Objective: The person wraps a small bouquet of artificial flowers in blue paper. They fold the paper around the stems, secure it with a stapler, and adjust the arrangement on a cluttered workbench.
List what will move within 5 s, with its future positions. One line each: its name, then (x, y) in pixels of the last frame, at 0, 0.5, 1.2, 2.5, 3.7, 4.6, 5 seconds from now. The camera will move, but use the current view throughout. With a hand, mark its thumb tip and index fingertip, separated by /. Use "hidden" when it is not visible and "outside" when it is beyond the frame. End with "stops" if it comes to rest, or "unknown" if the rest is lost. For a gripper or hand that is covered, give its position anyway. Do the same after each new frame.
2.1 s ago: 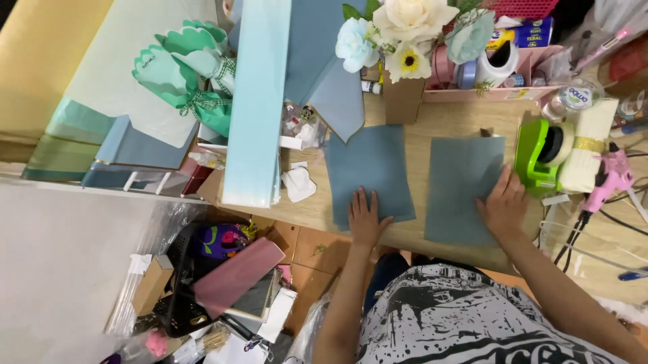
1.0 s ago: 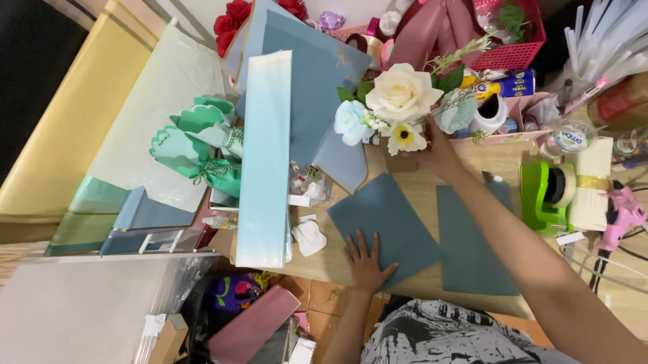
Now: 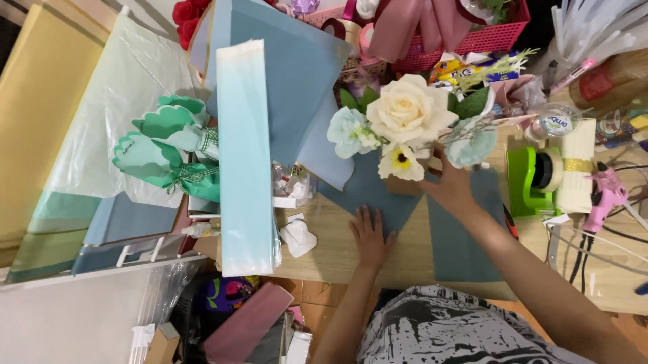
artificial flower bouquet in cardboard holder: (407, 142) (463, 149) (400, 193) (427, 203) (472, 212) (459, 205) (460, 211)
blue paper sheet: (373, 192) (380, 181) (431, 210) stops
blue paper sheet: (464, 231) (464, 231) (470, 226) (466, 224) (498, 144) (489, 141) (474, 151)
left hand: (395, 231)/(378, 211) (410, 211)/(388, 193) (404, 243)/(375, 218) (432, 251)/(410, 224) (453, 264)/(430, 223) (457, 242)/(420, 193) (466, 246)/(438, 201)
right hand: (412, 178)/(433, 148) (451, 191)/(482, 164) (473, 220)/(482, 213) (464, 239)/(467, 232) (494, 234)/(511, 252) (482, 241)/(502, 220) (483, 249)/(506, 222)

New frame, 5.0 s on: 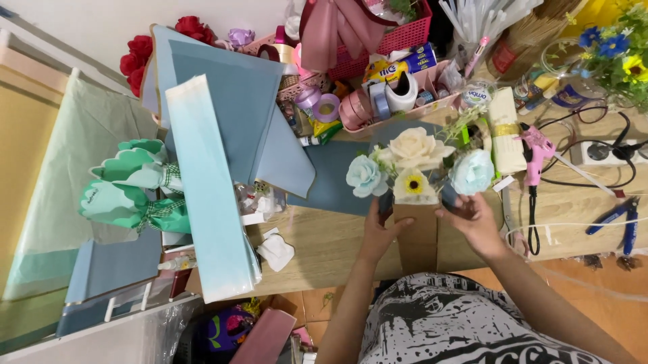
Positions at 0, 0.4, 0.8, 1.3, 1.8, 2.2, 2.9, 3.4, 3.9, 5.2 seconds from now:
artificial flower bouquet in cardboard holder: (415, 192) (426, 213) (374, 177) (354, 208) (351, 202) (377, 213) (400, 219) (405, 222) (385, 177) (420, 165)
blue paper sheet: (405, 133) (367, 158) (402, 179) (408, 151) (408, 160) (421, 160) (432, 161) (433, 152) (374, 99) (362, 203)
left hand: (417, 220)/(387, 185) (405, 215)/(367, 194) (373, 185)/(348, 163) (328, 228)/(324, 202) (343, 216)/(334, 189) (371, 240)/(351, 203) (388, 241)/(373, 206) (387, 240)/(379, 211) (389, 206)/(360, 182) (363, 179)/(345, 158)
right hand: (438, 221)/(452, 192) (436, 230)/(450, 227) (426, 182)/(410, 190) (437, 155)/(440, 162) (435, 155)/(430, 152) (446, 142)/(440, 140) (456, 134)/(450, 127) (469, 135)/(466, 120) (451, 187)/(452, 178) (412, 213)/(438, 175)

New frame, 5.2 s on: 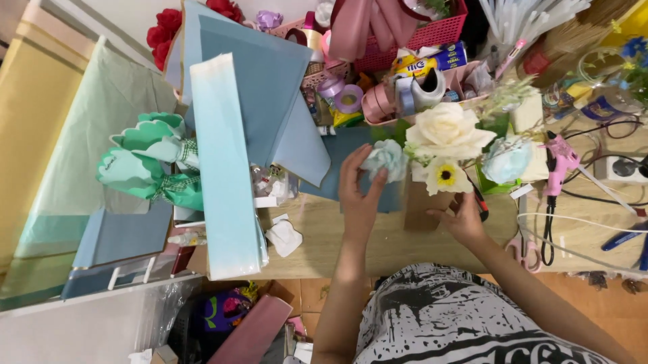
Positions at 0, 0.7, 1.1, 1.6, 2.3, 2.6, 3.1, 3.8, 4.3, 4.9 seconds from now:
artificial flower bouquet in cardboard holder: (443, 162) (440, 122) stops
blue paper sheet: (383, 194) (375, 204) (389, 217) (391, 230) (411, 222) (409, 224) stops
left hand: (386, 170)/(369, 148) (393, 243)/(388, 220) (405, 250)/(412, 233) (412, 246)/(401, 221) (432, 252)/(432, 227) (431, 249)/(434, 230) (441, 249)/(443, 225) stops
right hand: (426, 212)/(456, 177) (420, 168)/(461, 144) (442, 202)/(463, 191) (443, 240)/(449, 236) (459, 226)/(455, 219) (456, 228)/(450, 223) (461, 231)/(453, 220) (463, 233)/(452, 219) (469, 234)/(453, 219) (458, 242)/(444, 229)

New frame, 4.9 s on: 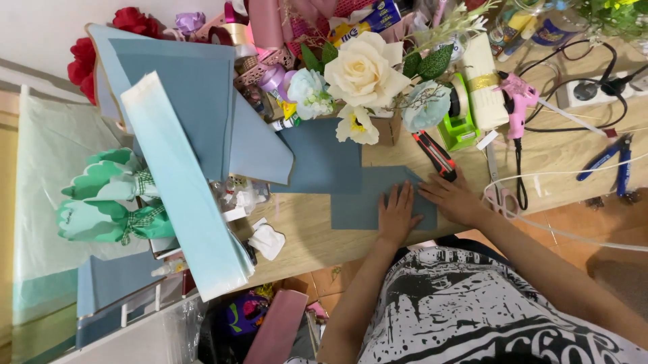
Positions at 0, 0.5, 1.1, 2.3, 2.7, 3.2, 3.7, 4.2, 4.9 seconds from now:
left hand: (422, 216)/(412, 186) (419, 217)/(411, 186) (418, 212)/(404, 186) (410, 202)/(402, 182) (408, 204)/(402, 184) (412, 206)/(401, 182) (408, 203)/(401, 182) (409, 205)/(400, 183) (413, 210)/(399, 182)
right hand: (436, 200)/(419, 191) (436, 204)/(420, 191) (430, 196)/(418, 186) (459, 142)/(459, 128) (462, 126)/(467, 124) (469, 139)/(470, 141) (449, 165)/(450, 165) (420, 187)/(421, 186) (403, 178)/(406, 179)

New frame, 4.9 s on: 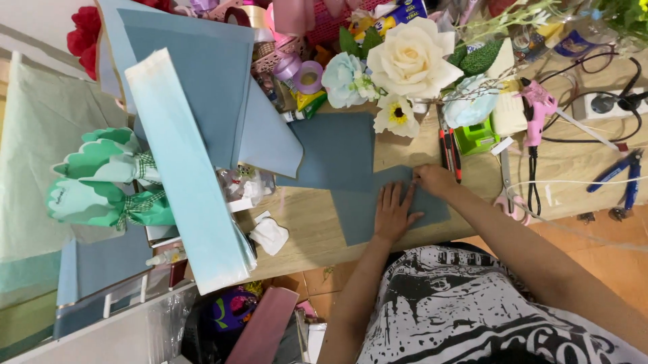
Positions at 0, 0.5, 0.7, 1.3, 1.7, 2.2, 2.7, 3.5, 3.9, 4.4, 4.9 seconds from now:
left hand: (425, 213)/(413, 184) (423, 210)/(408, 182) (424, 211)/(407, 189) (408, 202)/(399, 185) (415, 242)/(403, 220) (433, 245)/(420, 226) (421, 227)/(413, 228) (418, 221)/(411, 222) (419, 227)/(411, 226) (413, 215)/(402, 203) (420, 230)/(417, 209)
right hand: (415, 181)/(417, 181) (412, 182)/(419, 178) (416, 181)/(424, 174) (440, 212)/(444, 208) (441, 231)/(442, 216) (438, 230)/(427, 215) (429, 213)/(433, 209) (430, 212)/(438, 209) (430, 215)/(436, 209) (430, 228)/(419, 211) (433, 226)/(419, 209)

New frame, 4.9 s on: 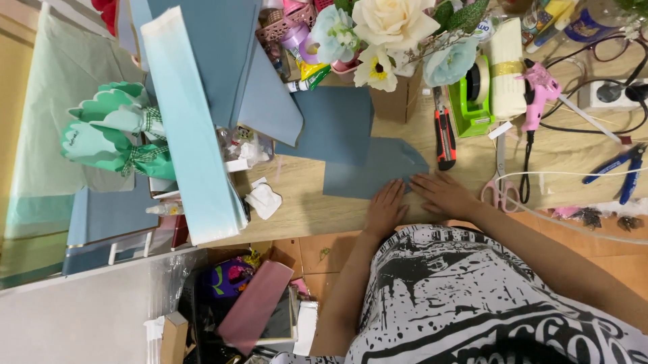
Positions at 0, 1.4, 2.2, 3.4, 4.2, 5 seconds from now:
blue paper sheet: (374, 168) (375, 166) (384, 161) stops
right hand: (421, 204)/(408, 185) (427, 202)/(417, 189) (432, 213)/(415, 197) (430, 211)/(416, 196) (424, 184)/(421, 174) (476, 127)/(475, 133)

